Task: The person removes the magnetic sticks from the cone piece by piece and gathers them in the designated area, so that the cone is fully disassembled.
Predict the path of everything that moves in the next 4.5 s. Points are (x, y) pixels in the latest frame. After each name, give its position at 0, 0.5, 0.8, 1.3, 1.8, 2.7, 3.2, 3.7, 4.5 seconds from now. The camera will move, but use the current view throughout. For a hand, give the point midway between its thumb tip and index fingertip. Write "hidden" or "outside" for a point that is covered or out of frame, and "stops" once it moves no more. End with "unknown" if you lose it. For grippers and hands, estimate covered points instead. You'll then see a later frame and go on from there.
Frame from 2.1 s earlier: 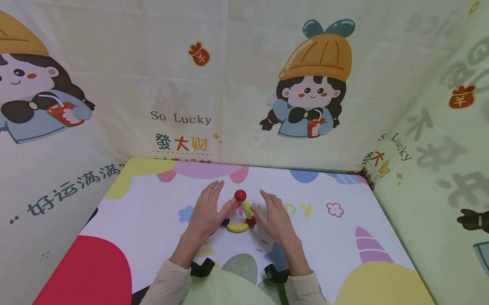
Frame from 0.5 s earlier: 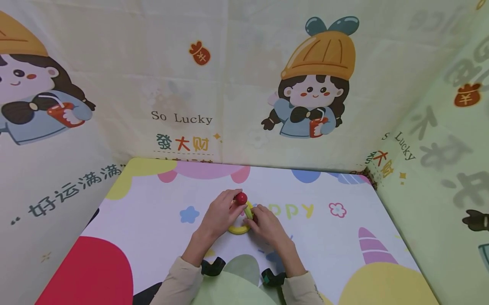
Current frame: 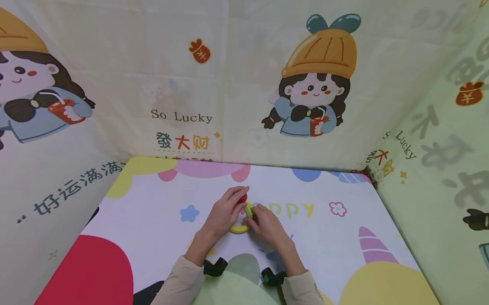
red magnetic ball: (242, 197) (241, 197) (241, 197) (238, 198) (239, 196) (236, 197) (230, 192) (221, 186) (202, 183)
left hand: (247, 199) (246, 200) (245, 200) (243, 199) (245, 198) (242, 200) (237, 194) (226, 187) (203, 184)

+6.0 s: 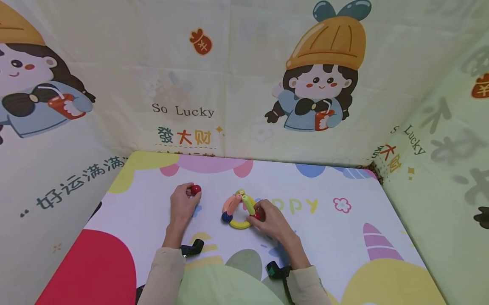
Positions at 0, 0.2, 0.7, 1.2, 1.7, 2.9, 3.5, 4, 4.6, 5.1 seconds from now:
left hand: (195, 190) (195, 190) (195, 190) (196, 183) (213, 181) (242, 198) (242, 200) (241, 204) (241, 210) (233, 208)
right hand: (250, 217) (250, 217) (250, 217) (251, 214) (250, 210) (248, 207) stops

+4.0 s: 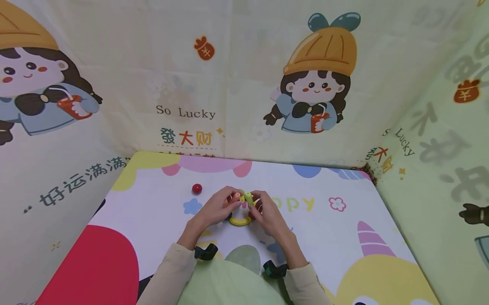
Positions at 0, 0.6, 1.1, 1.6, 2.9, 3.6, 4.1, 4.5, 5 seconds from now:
light green straight magnetic stick: (250, 201) (249, 201) (250, 200) (260, 206) (267, 223) stops
pink straight magnetic stick: (236, 197) (236, 201) (228, 199) (216, 209) (211, 221) (213, 221) (208, 223) stops
left hand: (240, 201) (240, 206) (232, 204) (220, 212) (209, 226) (211, 222) (214, 215) (226, 212) (245, 212)
right hand: (249, 202) (248, 201) (248, 200) (261, 207) (269, 229) (268, 226) (266, 220) (262, 221) (262, 223)

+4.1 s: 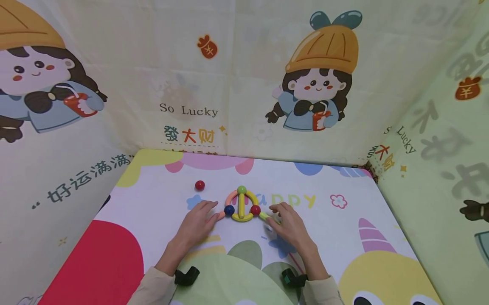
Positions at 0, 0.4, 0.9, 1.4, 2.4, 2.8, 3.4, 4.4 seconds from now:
light green straight magnetic stick: (267, 219) (267, 219) (267, 219) (267, 218) (267, 217) (268, 217) (271, 217) (275, 196)
left hand: (217, 212) (229, 208) (248, 209) (258, 213) stops
right hand: (268, 217) (264, 217) (264, 219) (265, 221) (266, 220) (266, 220) (269, 219) (275, 198)

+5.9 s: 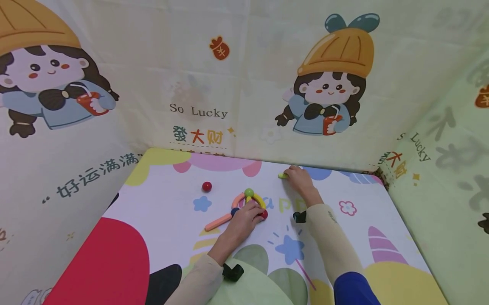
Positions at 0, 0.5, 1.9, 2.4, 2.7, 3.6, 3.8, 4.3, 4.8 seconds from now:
pink straight magnetic stick: (218, 222) (218, 222) (218, 222) (218, 222) hidden hidden hidden (233, 241) (256, 248)
left hand: (265, 216) (265, 216) (265, 216) (253, 206) (243, 204) (240, 212) (240, 212) (239, 203) (239, 206)
right hand: (287, 176) (287, 174) (270, 188) (262, 194) (256, 199) (252, 210) (251, 209) stops

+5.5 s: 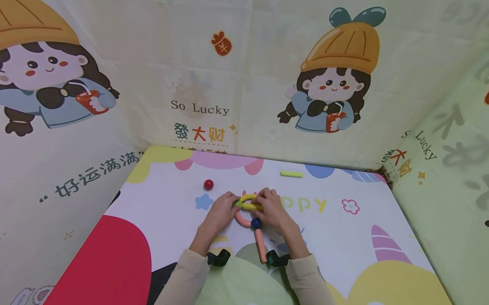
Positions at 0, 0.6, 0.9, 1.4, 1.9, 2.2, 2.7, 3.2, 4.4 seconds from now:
yellow straight magnetic stick: (251, 207) (251, 210) (252, 209) (252, 208) (254, 207) (255, 206) (257, 204) (262, 198) (280, 186)
right hand: (251, 210) (249, 212) (250, 211) (250, 212) (253, 210) (254, 210) (256, 207) (262, 201) (282, 188)

